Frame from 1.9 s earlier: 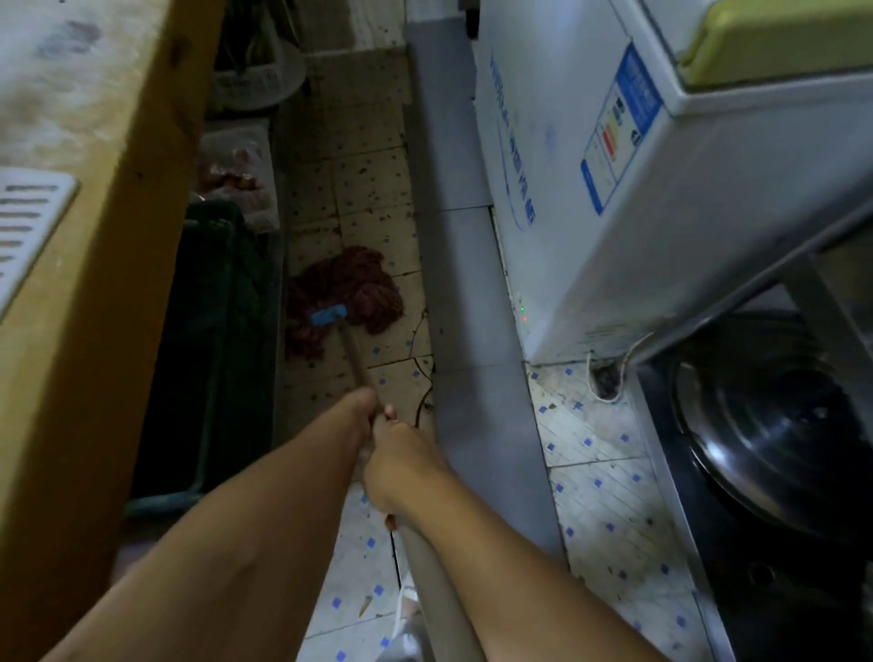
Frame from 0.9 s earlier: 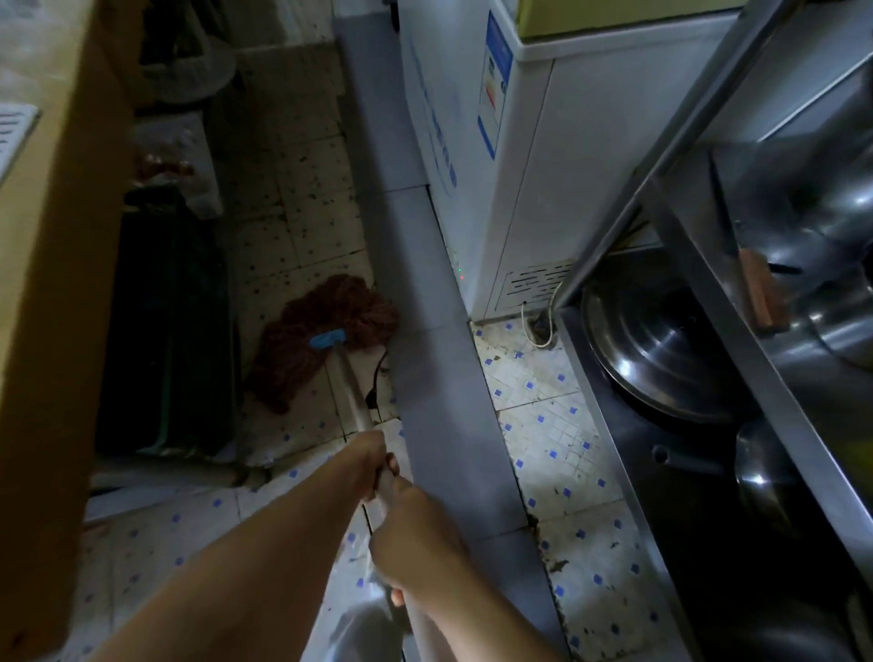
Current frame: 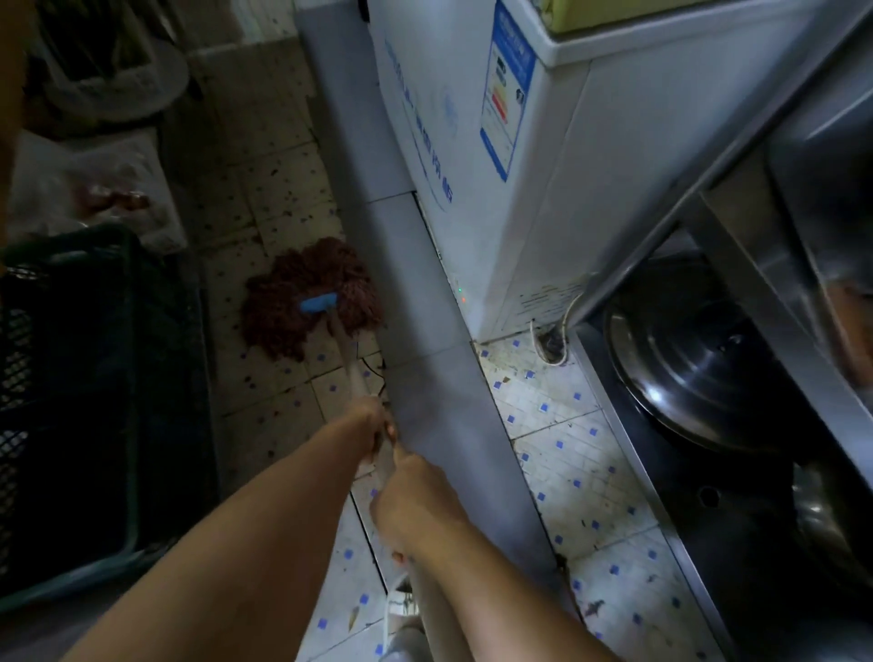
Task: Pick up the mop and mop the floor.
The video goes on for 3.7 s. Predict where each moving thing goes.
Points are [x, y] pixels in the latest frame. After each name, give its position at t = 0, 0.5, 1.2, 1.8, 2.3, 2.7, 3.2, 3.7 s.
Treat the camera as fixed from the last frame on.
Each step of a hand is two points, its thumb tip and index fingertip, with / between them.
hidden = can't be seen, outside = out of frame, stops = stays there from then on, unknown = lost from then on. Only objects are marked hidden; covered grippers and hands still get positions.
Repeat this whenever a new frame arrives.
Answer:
red string mop with wooden handle: [345, 349] outside [396, 655] [361, 521] [349, 423] [347, 462] [301, 327] [259, 290]
left hand: [378, 401]/[393, 426] outside outside [391, 556]/[404, 580] [403, 486]/[416, 501] [388, 499]/[405, 523] [325, 359]/[346, 378] [291, 337]/[296, 338]
right hand: [386, 488]/[381, 450] outside outside outside [431, 629]/[404, 550] outside/[390, 596] [330, 394]/[330, 401] [287, 376]/[289, 346]

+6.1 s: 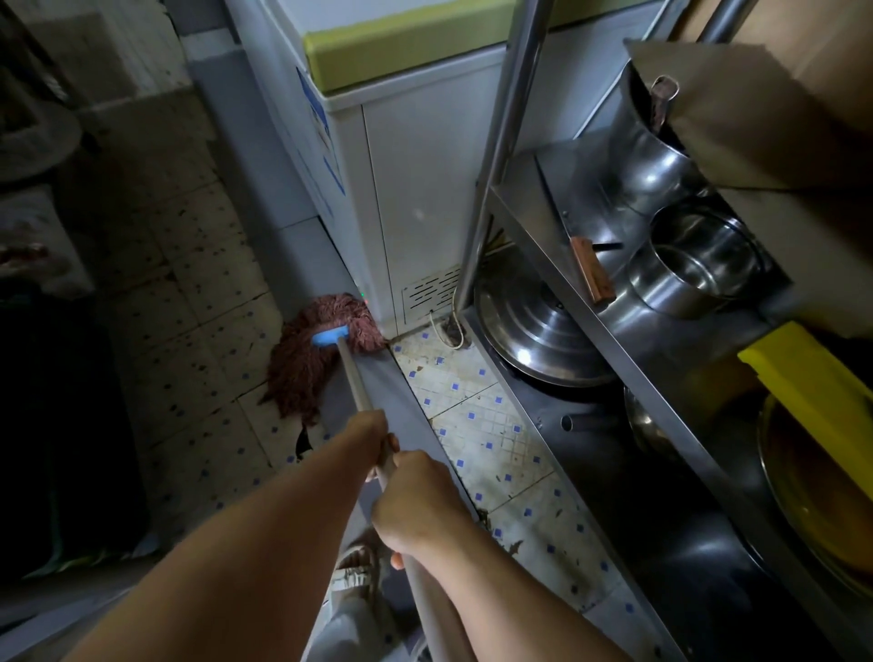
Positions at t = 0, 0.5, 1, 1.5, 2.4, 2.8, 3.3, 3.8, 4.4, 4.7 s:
red string mop with wooden handle: [353, 375] [336, 350] [272, 220] [279, 213] [320, 342] [263, 229] [233, 162] [230, 108] [204, 78] [186, 58]
right hand: [387, 505]/[378, 475] [355, 455]/[350, 436] [285, 274]/[292, 274] [295, 264]/[297, 261] [353, 435]/[341, 420] [272, 271]/[276, 282] [250, 193]/[255, 195] [254, 138]/[258, 140] [214, 91]/[218, 102] [191, 74]/[196, 83]

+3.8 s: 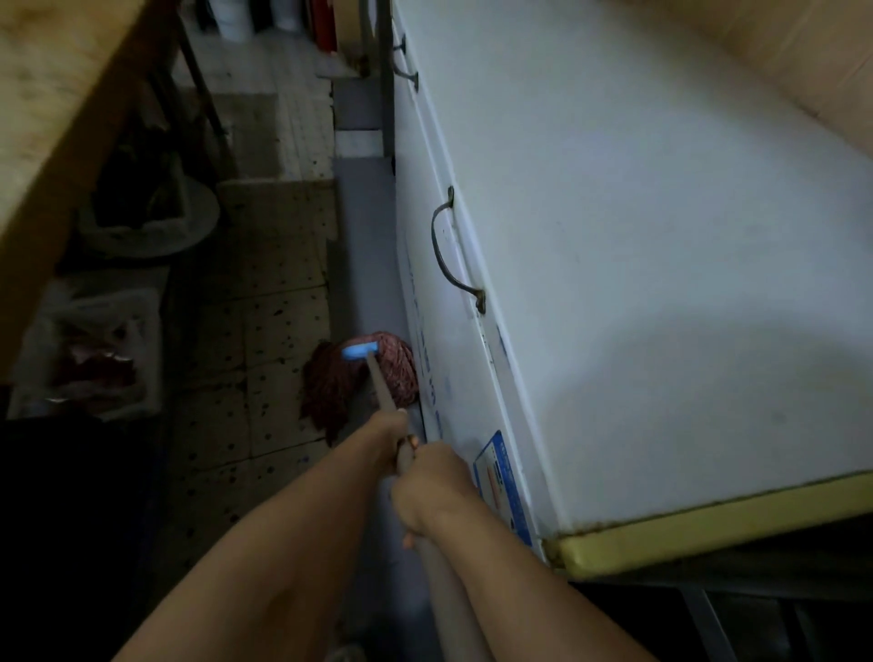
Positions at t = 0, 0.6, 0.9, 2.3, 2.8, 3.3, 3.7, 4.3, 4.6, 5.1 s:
red string mop with wooden handle: [381, 386] [358, 297] [344, 241] [330, 312] [217, 385] [225, 371] [286, 317] [268, 194] [258, 185] [231, 256]
left hand: [406, 415]/[413, 430] [382, 333]/[388, 344] [362, 278]/[369, 289] [358, 358]/[362, 359] [257, 417]/[270, 431] [258, 401]/[255, 396] [325, 352]/[332, 352] [293, 217]/[299, 234] [280, 210]/[283, 211] [259, 286]/[262, 289]
right hand: [406, 486]/[405, 461] [368, 348]/[366, 350] [345, 282]/[346, 283] [339, 388]/[354, 382] [248, 467]/[253, 463] [254, 433]/[264, 422] [313, 369]/[310, 371] [282, 222]/[280, 224] [269, 229]/[272, 224] [253, 301]/[252, 283]

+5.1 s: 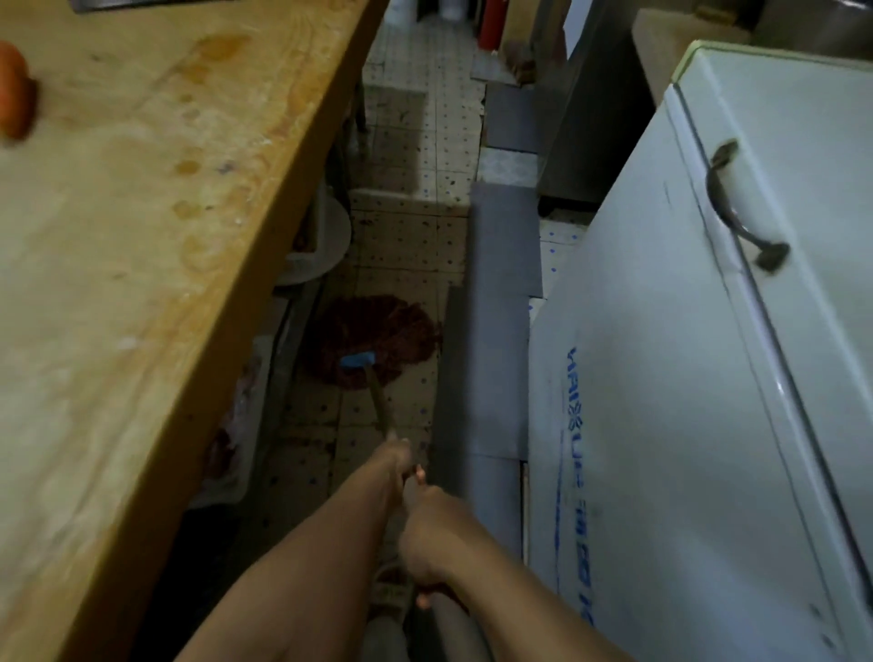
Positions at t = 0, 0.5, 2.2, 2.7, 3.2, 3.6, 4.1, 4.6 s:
red string mop with wooden handle: [381, 403] [343, 555] hidden hidden [402, 289] [421, 194] [474, 208] [580, 256]
left hand: [403, 439]/[400, 429] [373, 588]/[373, 565] unknown
right hand: [412, 538]/[405, 473] outside unknown

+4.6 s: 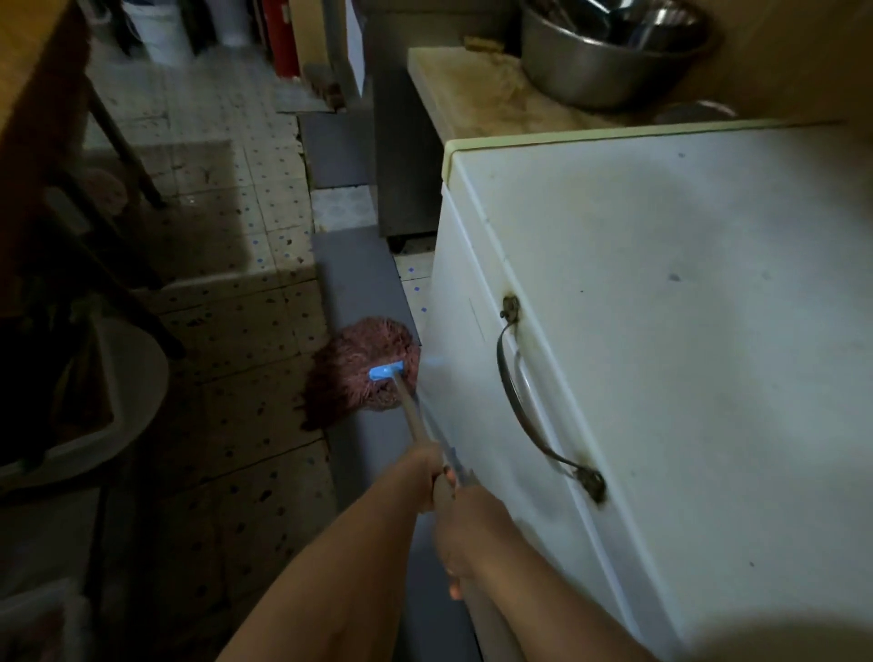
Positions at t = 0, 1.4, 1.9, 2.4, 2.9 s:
red string mop with wooden handle: [411, 410] [337, 186] [347, 204] [373, 253] [390, 191]
left hand: [444, 454]/[449, 467] [354, 219]/[355, 232] [365, 246]/[367, 255] [391, 310]/[393, 309] [403, 234]/[404, 243]
right hand: [444, 532]/[450, 510] [335, 214]/[336, 219] [342, 243]/[346, 248] [373, 303]/[369, 314] [372, 213]/[377, 211]

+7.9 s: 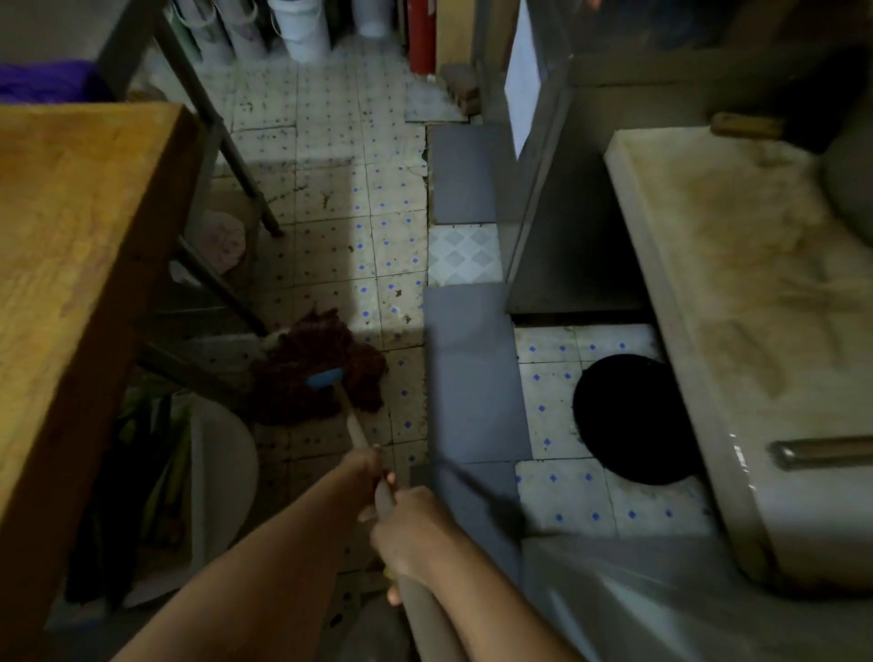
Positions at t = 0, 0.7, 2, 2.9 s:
red string mop with wooden handle: [352, 420] [416, 334] [338, 291] hidden
left hand: [386, 453]/[395, 464] [440, 368]/[446, 378] [370, 319]/[378, 325] unknown
right hand: [380, 513]/[381, 497] [437, 401]/[436, 404] [367, 351]/[371, 335] unknown

